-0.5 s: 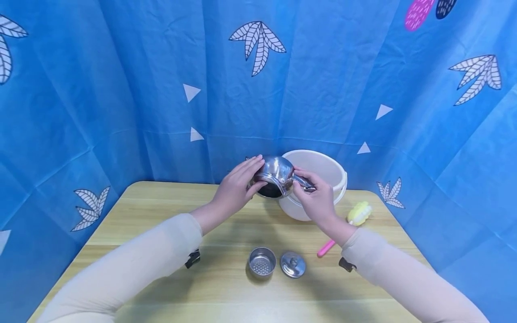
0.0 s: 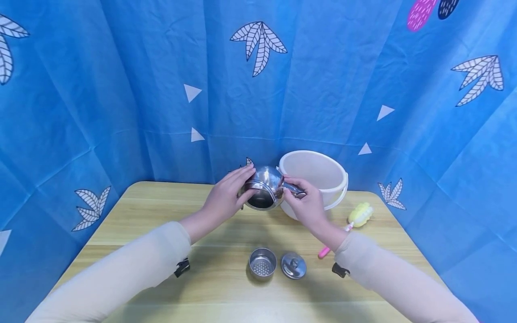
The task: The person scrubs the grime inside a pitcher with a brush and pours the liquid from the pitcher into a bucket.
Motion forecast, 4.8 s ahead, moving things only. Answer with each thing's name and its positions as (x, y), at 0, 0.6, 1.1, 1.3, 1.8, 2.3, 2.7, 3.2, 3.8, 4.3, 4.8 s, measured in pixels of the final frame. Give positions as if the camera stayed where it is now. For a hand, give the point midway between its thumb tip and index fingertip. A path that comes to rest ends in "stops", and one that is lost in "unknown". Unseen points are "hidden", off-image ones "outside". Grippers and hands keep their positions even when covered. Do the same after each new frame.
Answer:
stainless steel teapot: (263, 188) (250, 201) (241, 210) (238, 214) (229, 222) (224, 229) (220, 232) (218, 234) stops
left hand: (253, 181) (240, 192) (232, 199) (229, 202) (220, 208) (216, 211) (215, 214) (213, 214) (211, 212) (209, 213) (207, 217)
right hand: (281, 186) (268, 196) (259, 204) (255, 207) (246, 213) (241, 218) (238, 221) stops

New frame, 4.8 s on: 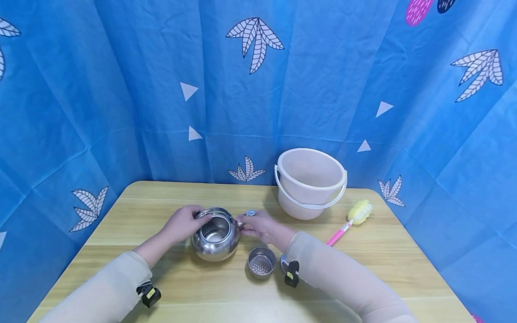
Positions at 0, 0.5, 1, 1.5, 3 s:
right hand: (235, 219) (232, 221) (231, 220) (232, 220) (255, 218)

